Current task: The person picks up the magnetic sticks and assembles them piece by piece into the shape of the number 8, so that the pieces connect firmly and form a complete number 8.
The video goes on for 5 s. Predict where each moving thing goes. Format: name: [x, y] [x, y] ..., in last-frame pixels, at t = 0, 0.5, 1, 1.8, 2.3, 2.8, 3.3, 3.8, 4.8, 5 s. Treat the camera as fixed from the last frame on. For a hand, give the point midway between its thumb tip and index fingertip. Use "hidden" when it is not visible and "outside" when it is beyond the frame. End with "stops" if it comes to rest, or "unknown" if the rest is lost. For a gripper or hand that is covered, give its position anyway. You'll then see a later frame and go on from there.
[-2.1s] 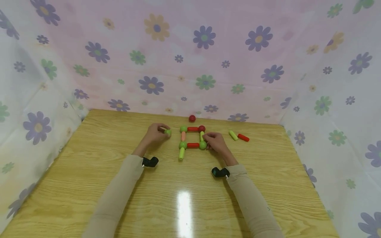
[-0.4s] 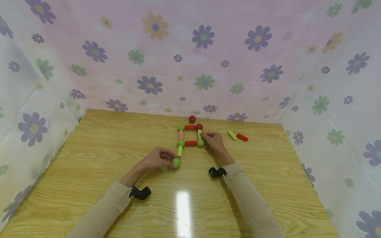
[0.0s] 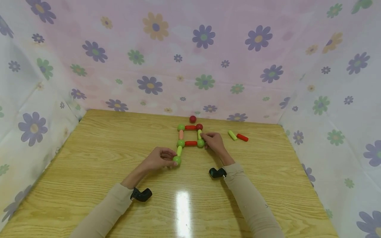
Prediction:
yellow-green magnetic stick: [232, 135] [232, 135] [232, 135] [232, 135] [231, 135] [230, 135] [225, 138] [212, 147] [191, 156] [191, 156]
right hand: [204, 136] [204, 136] [203, 135] [207, 134] [234, 131] [236, 136] [229, 140] [217, 148] [196, 158] [197, 158]

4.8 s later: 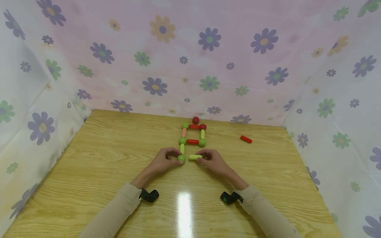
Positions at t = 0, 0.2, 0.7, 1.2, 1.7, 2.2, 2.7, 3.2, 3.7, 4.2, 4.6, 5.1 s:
red magnetic ball: [195, 120] [195, 120] [195, 120] [195, 120] [195, 120] [195, 120] [195, 120] [195, 120] [195, 120] [197, 120] [199, 118] [203, 114]
right hand: [200, 159] [200, 159] [198, 160] [198, 161] [200, 157] [203, 153] [208, 138] [206, 121] [199, 117] [199, 119] [202, 116] [207, 112]

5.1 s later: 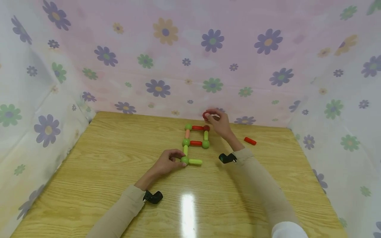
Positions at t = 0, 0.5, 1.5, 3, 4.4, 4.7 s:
red magnetic ball: [206, 116] [213, 124] [210, 161] [207, 162] stops
right hand: [210, 114] [217, 122] [213, 161] [211, 162] [238, 137] [246, 136]

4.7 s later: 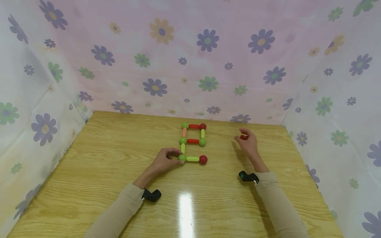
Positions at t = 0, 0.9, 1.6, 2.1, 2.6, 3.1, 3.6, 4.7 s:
red magnetic stick: [245, 138] [246, 137] [244, 138] [229, 145] [210, 151] [206, 150] stops
right hand: [241, 133] [248, 136] [245, 139] [233, 144] [214, 149] [209, 147] stops

